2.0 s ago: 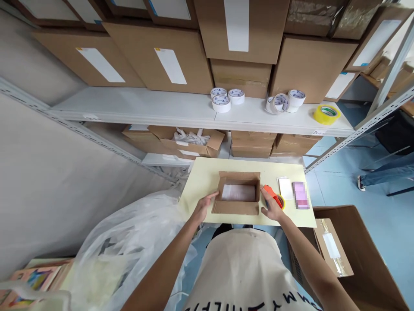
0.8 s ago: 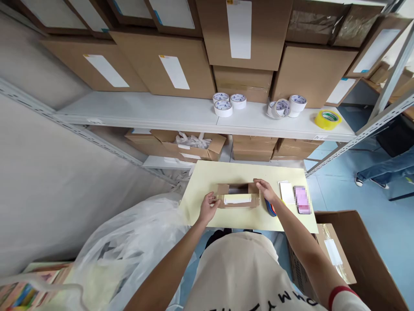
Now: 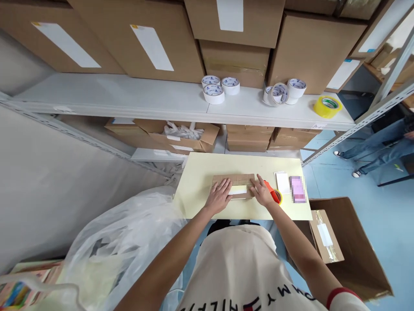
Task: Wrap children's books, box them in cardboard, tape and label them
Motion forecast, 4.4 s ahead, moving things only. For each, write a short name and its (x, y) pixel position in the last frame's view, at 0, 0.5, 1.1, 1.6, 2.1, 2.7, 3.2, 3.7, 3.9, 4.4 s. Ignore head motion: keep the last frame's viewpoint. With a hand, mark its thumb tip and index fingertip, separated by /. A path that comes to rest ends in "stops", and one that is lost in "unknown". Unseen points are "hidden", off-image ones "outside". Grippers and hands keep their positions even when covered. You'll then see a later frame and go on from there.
small cardboard box: (234, 187) (234, 188) (231, 195) (227, 197) (227, 197) (227, 197) (227, 197) (226, 196) (226, 196) (227, 193)
orange and blue tape dispenser: (274, 194) (266, 192) (214, 193) (214, 196) (216, 196) (216, 196) (236, 197) (238, 193) (238, 194) (263, 195)
left hand: (232, 196)/(234, 182) (232, 199)/(235, 184) (228, 206)/(232, 189) (229, 183)/(232, 184) (230, 185)/(230, 186) (223, 181)/(224, 183) (210, 184)/(210, 186) unknown
right hand: (253, 188)/(252, 181) (265, 199)/(268, 187) (242, 179)/(246, 187) (244, 181)/(247, 187) (244, 183)/(247, 189) (243, 183)/(248, 191) (251, 187)/(255, 190) (252, 187)/(255, 190) (250, 187)/(254, 191) (265, 190)/(269, 195)

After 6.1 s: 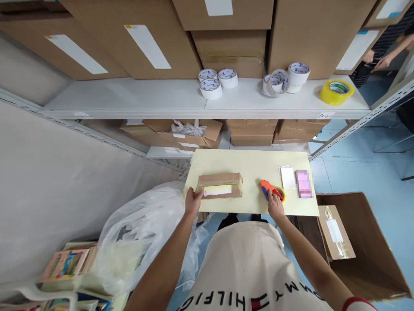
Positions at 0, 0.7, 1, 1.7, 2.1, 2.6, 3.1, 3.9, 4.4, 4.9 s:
small cardboard box: hidden (224, 188) (225, 183) (226, 184) (227, 182) (226, 186) (226, 186) (227, 188) (228, 183) (234, 173)
orange and blue tape dispenser: (272, 191) (266, 195) (266, 195) (271, 193) (268, 194) (270, 192) (271, 194) (244, 218) (255, 193) (255, 167)
right hand: (272, 203)/(268, 188) (241, 185)/(244, 183) (237, 188)/(242, 181) (265, 200)/(270, 195) (269, 201)/(267, 198) (273, 200)/(265, 198) (273, 197)/(263, 204) (246, 216)/(238, 227) (258, 191)/(250, 194) (254, 169)/(255, 164)

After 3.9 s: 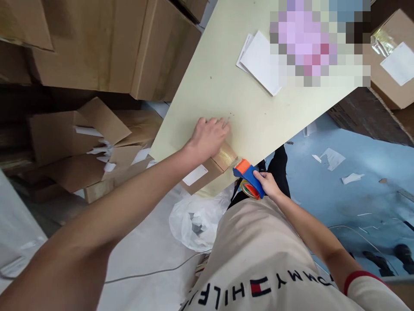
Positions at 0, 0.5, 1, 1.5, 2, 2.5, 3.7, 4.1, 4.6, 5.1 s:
small cardboard box: (206, 164) (198, 159) (189, 144) (187, 144) (180, 141) (180, 144) (185, 142) (187, 140) (179, 148) (178, 145)
orange and blue tape dispenser: (249, 179) (235, 148) (196, 109) (254, 164) (209, 116) (233, 134) (251, 163) (244, 164) (201, 116) (226, 165)
left hand: (229, 144)/(229, 132) (205, 148)/(206, 129) (190, 121)/(182, 102) (184, 114)/(178, 98) (191, 137)/(155, 115) (195, 134)/(166, 109) (184, 129)/(157, 105) (179, 127)/(150, 111) (201, 143)/(167, 122) (198, 141)/(166, 120)
right hand: (252, 170)/(254, 182) (239, 135)/(237, 145) (201, 111)/(200, 95) (267, 168)/(253, 146) (218, 112)/(209, 103) (249, 138)/(231, 119) (265, 164)/(249, 142) (256, 169)/(248, 144) (214, 115)/(199, 104) (239, 161)/(225, 153)

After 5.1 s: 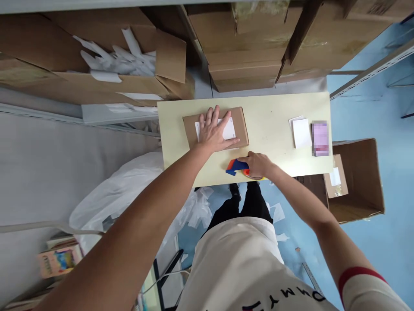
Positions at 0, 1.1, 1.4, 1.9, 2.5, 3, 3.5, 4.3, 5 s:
small cardboard box: (217, 130) (215, 134) (215, 134) (215, 134) (217, 135) (227, 151) (223, 154) stops
orange and blue tape dispenser: (245, 168) (217, 148) outside outside stops
right hand: (252, 172)/(243, 160) (243, 184)/(242, 167) (264, 28)/outside (266, 18)/outside (246, 157)/(247, 135) (248, 165)/(249, 144) (247, 167)/(242, 147) (293, 153)/(297, 140) (299, 146)/(292, 150)

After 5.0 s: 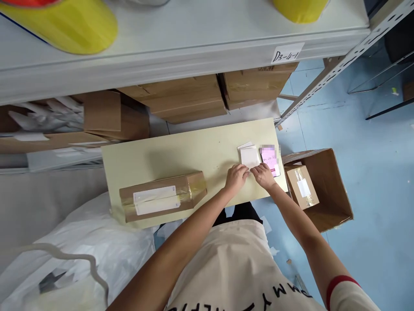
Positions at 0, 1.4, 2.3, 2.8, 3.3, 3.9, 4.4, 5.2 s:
white shipping label: (250, 157) (236, 163) (204, 186) (101, 277) (71, 310) (78, 287) (122, 253) (143, 209)
label backing paper: hidden hidden hidden hidden hidden hidden (75, 247) outside
left hand: (247, 172)/(250, 172) (228, 154)/(232, 161) (181, 218)/(191, 195) outside/(95, 274) outside outside/(92, 293) (103, 267)/(115, 265) outside
right hand: (254, 170)/(250, 174) (244, 167)/(242, 160) (213, 194)/(225, 173) (104, 287)/(89, 279) outside/(76, 299) (96, 295)/(94, 283) (133, 255)/(147, 246) (138, 227)/(163, 216)

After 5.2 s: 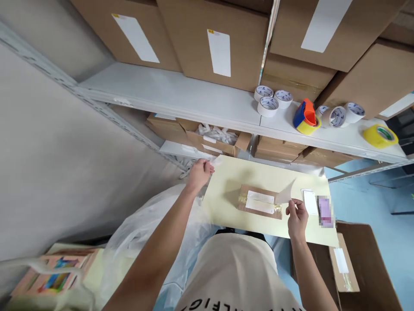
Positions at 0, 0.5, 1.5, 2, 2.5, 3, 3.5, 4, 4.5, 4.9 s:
white shipping label: (285, 194) (273, 202) (262, 208) (260, 206) (259, 205) (260, 204) (262, 200) (262, 200) (261, 200) (258, 199)
left hand: (211, 161)/(211, 165) (233, 157)/(230, 151) (251, 205)/(247, 206) (250, 201)/(246, 199) (249, 199)/(245, 193) (246, 197)/(242, 191) (253, 204)/(257, 189) (247, 214)/(254, 198) (248, 200)/(244, 185) (250, 199)/(243, 192)
right hand: (292, 200)/(291, 203) (279, 209)/(278, 212) (277, 216)/(275, 213) (273, 210)/(271, 207) (271, 206)/(269, 205) (275, 201)/(272, 210) (269, 209)/(277, 197) (267, 223)/(273, 207) (273, 215)/(282, 205) (274, 205)/(280, 197)

